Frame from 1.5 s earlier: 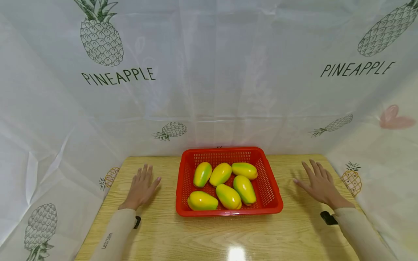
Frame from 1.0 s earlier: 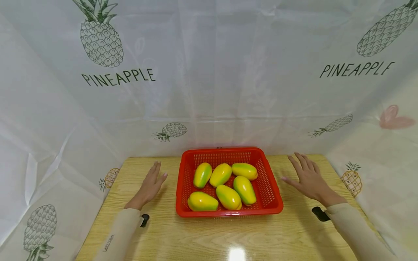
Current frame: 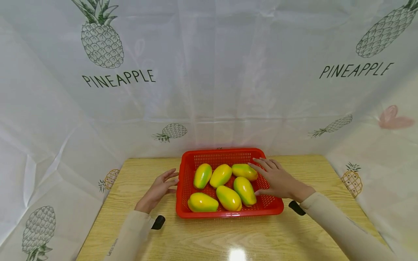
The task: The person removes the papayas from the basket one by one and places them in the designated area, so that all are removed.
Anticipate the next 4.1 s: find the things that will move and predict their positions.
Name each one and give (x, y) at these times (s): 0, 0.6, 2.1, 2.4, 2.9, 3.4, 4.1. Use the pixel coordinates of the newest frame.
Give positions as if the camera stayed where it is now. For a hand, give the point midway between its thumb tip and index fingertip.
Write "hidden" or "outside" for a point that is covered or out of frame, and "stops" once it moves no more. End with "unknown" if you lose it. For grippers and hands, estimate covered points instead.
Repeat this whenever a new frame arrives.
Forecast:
yellow-green papaya: (245, 191) (245, 191) (244, 191) (246, 190) (253, 176) (271, 166) (287, 164)
right hand: (255, 181) (247, 190) (244, 197) (246, 193) (255, 178) (275, 169) (290, 168)

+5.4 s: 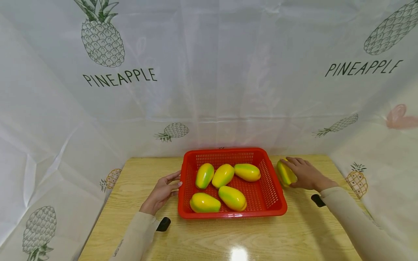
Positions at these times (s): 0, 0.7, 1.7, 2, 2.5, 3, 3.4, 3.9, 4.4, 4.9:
right hand: (289, 175) (287, 179) (288, 175) (284, 166) (265, 165) (252, 170) (250, 172) (249, 175) (250, 178) (252, 182)

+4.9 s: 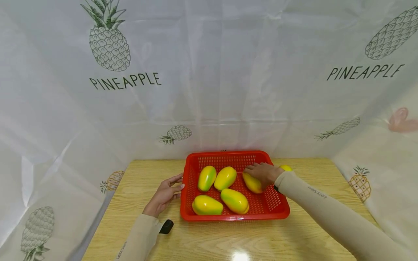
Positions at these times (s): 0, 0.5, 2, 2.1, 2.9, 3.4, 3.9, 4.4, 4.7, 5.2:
yellow-green papaya: (253, 181) (255, 183) (288, 161) (294, 162) (311, 173) (307, 179) (305, 181) (304, 179) stops
right hand: (255, 185) (255, 188) (290, 166) (296, 166) (313, 177) (310, 182) (309, 185) (308, 185) (309, 185) (298, 174)

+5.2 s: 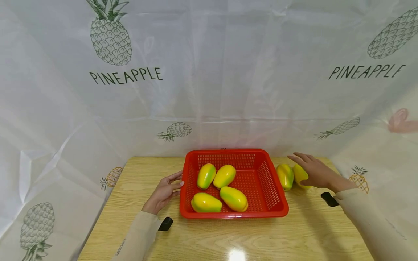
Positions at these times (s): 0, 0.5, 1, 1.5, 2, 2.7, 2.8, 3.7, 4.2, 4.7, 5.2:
yellow-green papaya: (234, 199) (234, 199) (234, 199) (234, 199) (233, 200) (235, 200) (236, 199) (265, 175) (293, 170) (314, 170) (324, 171)
right hand: (297, 173) (263, 176) (241, 189) (233, 198) (234, 204) (235, 206) (236, 204) (266, 179) (295, 176) (316, 175) (326, 176)

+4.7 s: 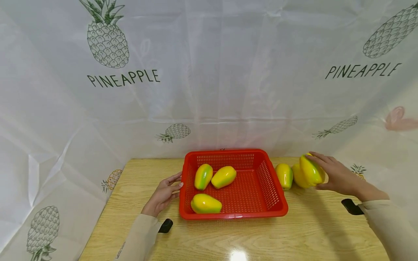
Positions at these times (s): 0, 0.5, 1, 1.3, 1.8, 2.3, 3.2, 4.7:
yellow-green papaya: (312, 170) (323, 170) (326, 175) (324, 176) (323, 179) stops
right hand: (314, 175) (325, 175) (329, 178) (327, 179) (327, 182) (326, 182) (325, 184) (261, 169)

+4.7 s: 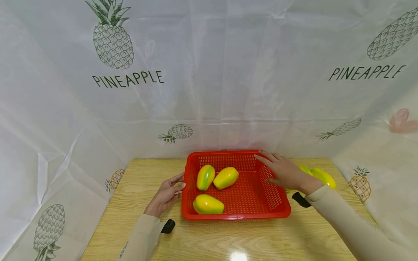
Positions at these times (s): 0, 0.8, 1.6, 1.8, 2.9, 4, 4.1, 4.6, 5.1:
yellow-green papaya: (226, 178) (226, 178) (225, 178) (225, 179) (240, 172) (289, 170) (292, 172) (301, 184) (301, 196)
right hand: (263, 170) (235, 178) (226, 182) (225, 183) (241, 175) (293, 176) (296, 177) (304, 190) (305, 202)

